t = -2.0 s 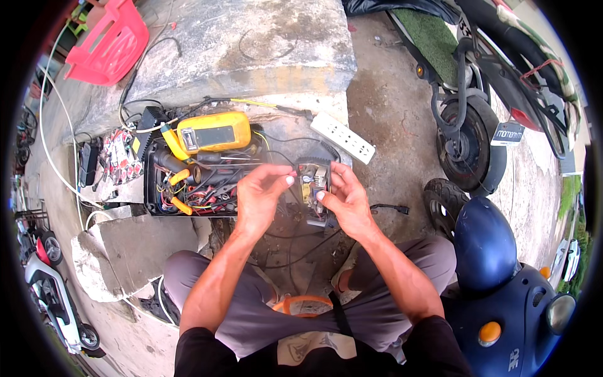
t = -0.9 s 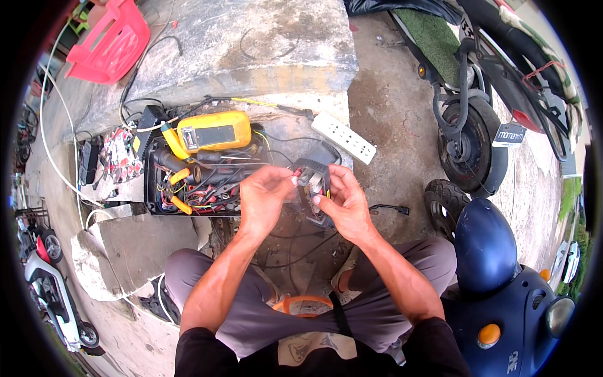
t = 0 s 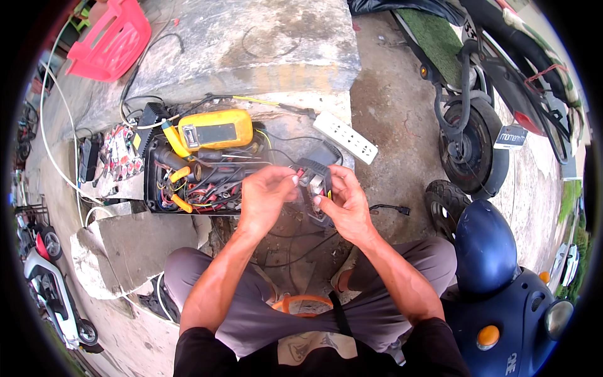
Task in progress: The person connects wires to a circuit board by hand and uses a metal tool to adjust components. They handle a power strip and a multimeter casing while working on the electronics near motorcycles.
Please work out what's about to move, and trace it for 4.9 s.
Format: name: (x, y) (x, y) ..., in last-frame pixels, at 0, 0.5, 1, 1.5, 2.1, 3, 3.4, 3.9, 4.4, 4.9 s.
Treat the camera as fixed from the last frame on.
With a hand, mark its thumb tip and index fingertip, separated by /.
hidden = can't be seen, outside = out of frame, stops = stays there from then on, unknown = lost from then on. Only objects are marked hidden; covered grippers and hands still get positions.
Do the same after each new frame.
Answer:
circuit board in open black charger case: (316, 190) (316, 190) (314, 191) (314, 191) (313, 192) (323, 187) (326, 192) (324, 205) (330, 211) (331, 216)
left hand: (293, 176)/(294, 174) (291, 175)/(293, 176) (293, 175)/(295, 177) (293, 174)/(295, 177) (295, 176)/(293, 177) (318, 225)/(312, 210) (285, 203)/(282, 191) (297, 183)/(299, 178) (294, 186)/(299, 178) (297, 192)/(305, 185)
right hand: (316, 200)/(323, 170) (317, 199)/(325, 170) (316, 200)/(324, 171) (314, 203)/(323, 171) (315, 205)/(317, 168) (326, 188)/(328, 158) (330, 186)/(331, 160) (330, 198)/(316, 175) (316, 187)/(313, 184) (315, 195)/(314, 196)

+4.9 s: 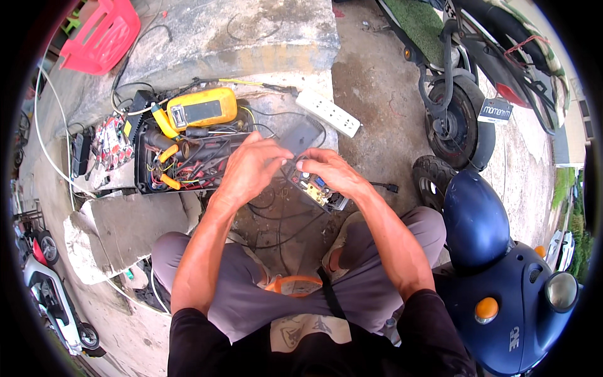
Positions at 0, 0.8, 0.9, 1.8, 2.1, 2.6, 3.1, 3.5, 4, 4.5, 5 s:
circuit board in open black charger case: (316, 187) (313, 191) (313, 191) (327, 158) (326, 143) (324, 145) (333, 145) stops
short wire with white connector: hidden hidden hidden hidden hidden hidden hidden hidden (309, 226) (340, 200) (329, 183)
left hand: (280, 163)/(288, 156) (282, 170)/(285, 163) (283, 170)/(285, 163) (291, 174)/(286, 149) (284, 173)/(283, 151) (240, 224)/(240, 225) (217, 207)/(208, 191) (225, 212)/(222, 204) (300, 231)/(288, 218) (333, 212)/(324, 194) (320, 196)/(321, 179)
right hand: (299, 165)/(299, 169) (294, 171)/(292, 170) (295, 172)/(292, 170) (318, 158)/(325, 146) (305, 148)/(310, 133) (312, 139)/(319, 121) (316, 187)/(318, 182) (320, 187)/(320, 178) (324, 222)/(310, 211) (358, 186)/(344, 186) (344, 172)/(331, 172)

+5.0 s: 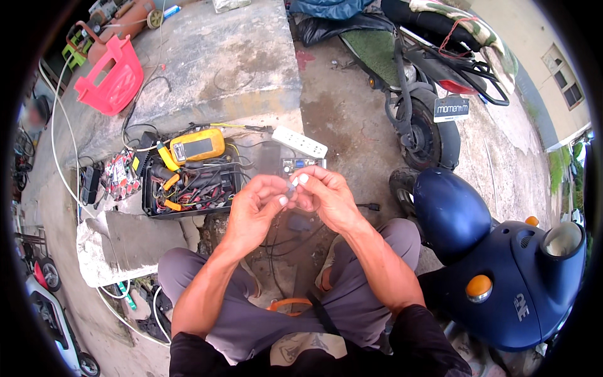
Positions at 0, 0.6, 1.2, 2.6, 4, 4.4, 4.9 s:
short wire with white connector: (291, 188) (282, 193) (270, 196) (268, 198) (269, 195) (268, 198) (274, 204)
left hand: (286, 198)/(286, 185) (280, 208)/(280, 189) (265, 193)/(265, 189) (251, 184)/(257, 190) (255, 188)/(261, 184) (268, 207)/(264, 190) (269, 206)/(272, 202)
right hand: (301, 176)/(292, 179) (290, 183)/(280, 180) (274, 206)/(268, 207) (282, 205)/(280, 213) (282, 204)/(279, 202) (283, 206)/(283, 203) (285, 208)/(286, 206)

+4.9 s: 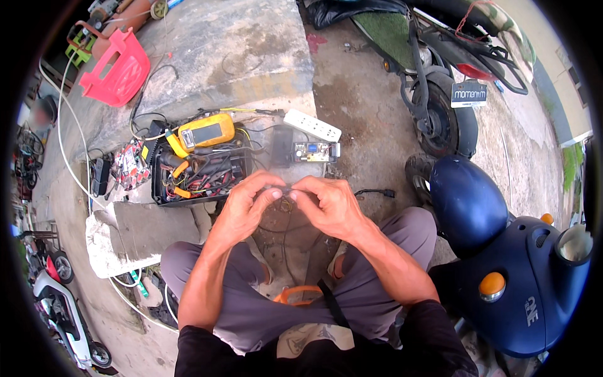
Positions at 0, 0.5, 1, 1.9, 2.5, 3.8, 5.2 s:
short wire with white connector: (284, 190) (278, 193) (276, 197) (281, 200) (276, 200) (291, 198) (282, 203)
left hand: (278, 192)/(282, 188) (277, 201)/(277, 192) (279, 205)/(276, 194) (281, 208)/(281, 199) (282, 210)/(279, 196) (287, 207)/(286, 198) (288, 211)/(284, 201)
right hand: (295, 195)/(296, 192) (292, 198)/(292, 191) (291, 201)/(292, 195) (289, 197)/(292, 202) (293, 203)/(297, 198) (296, 195)/(298, 211) (295, 202)/(298, 199)

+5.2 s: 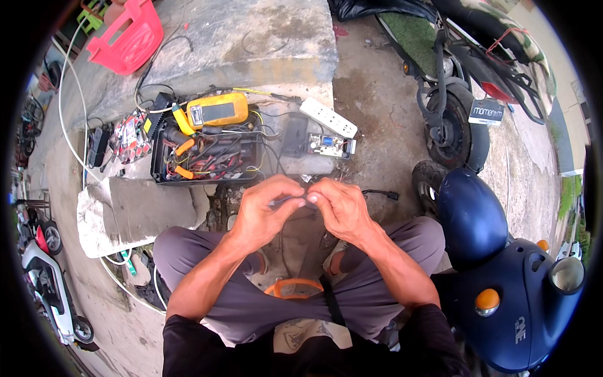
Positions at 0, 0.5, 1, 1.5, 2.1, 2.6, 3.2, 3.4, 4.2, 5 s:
short wire with white connector: (296, 196) (293, 189) (296, 195) (289, 189) (308, 196) (293, 192) (294, 189) (291, 183) (296, 187) (296, 179)
left hand: (300, 204)/(299, 194) (299, 199)/(297, 181) (300, 203)/(303, 189) (295, 197)/(294, 183) (302, 204)/(306, 193) (297, 201)/(298, 187) (298, 196)/(300, 183) (292, 189)/(293, 179) (294, 191)/(293, 182) (286, 186)/(287, 174)
right hand: (309, 196)/(314, 193) (312, 185)/(310, 193) (309, 195)/(310, 198) (309, 191)/(311, 185) (313, 192)/(313, 204) (312, 190)/(312, 193) (312, 184)/(307, 197) (316, 189)/(310, 189) (314, 189)/(310, 185) (313, 187)/(312, 175)

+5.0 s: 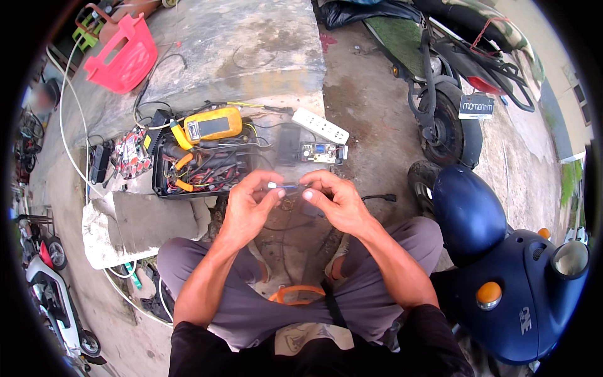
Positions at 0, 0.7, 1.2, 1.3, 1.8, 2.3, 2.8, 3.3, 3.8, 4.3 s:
short wire with white connector: (288, 187) (293, 187) (293, 190) (294, 191) (297, 194) (298, 197) (294, 189) (309, 183) (331, 184) (370, 209)
left hand: (280, 194)/(280, 182) (281, 193)/(280, 181) (286, 193)/(285, 184) (289, 197)/(287, 186) (294, 200)/(294, 188) (292, 200)/(293, 188) (288, 193)/(290, 179) (304, 182)/(306, 170) (326, 184)/(330, 170) (366, 204)/(375, 193)
right hand: (305, 194)/(303, 182) (306, 193)/(307, 187) (303, 192)/(301, 193) (302, 194)/(300, 193) (302, 193)/(304, 195) (299, 194)/(296, 192) (301, 189)/(294, 189) (320, 188)/(311, 191) (341, 203)/(346, 207) (374, 232)/(379, 238)

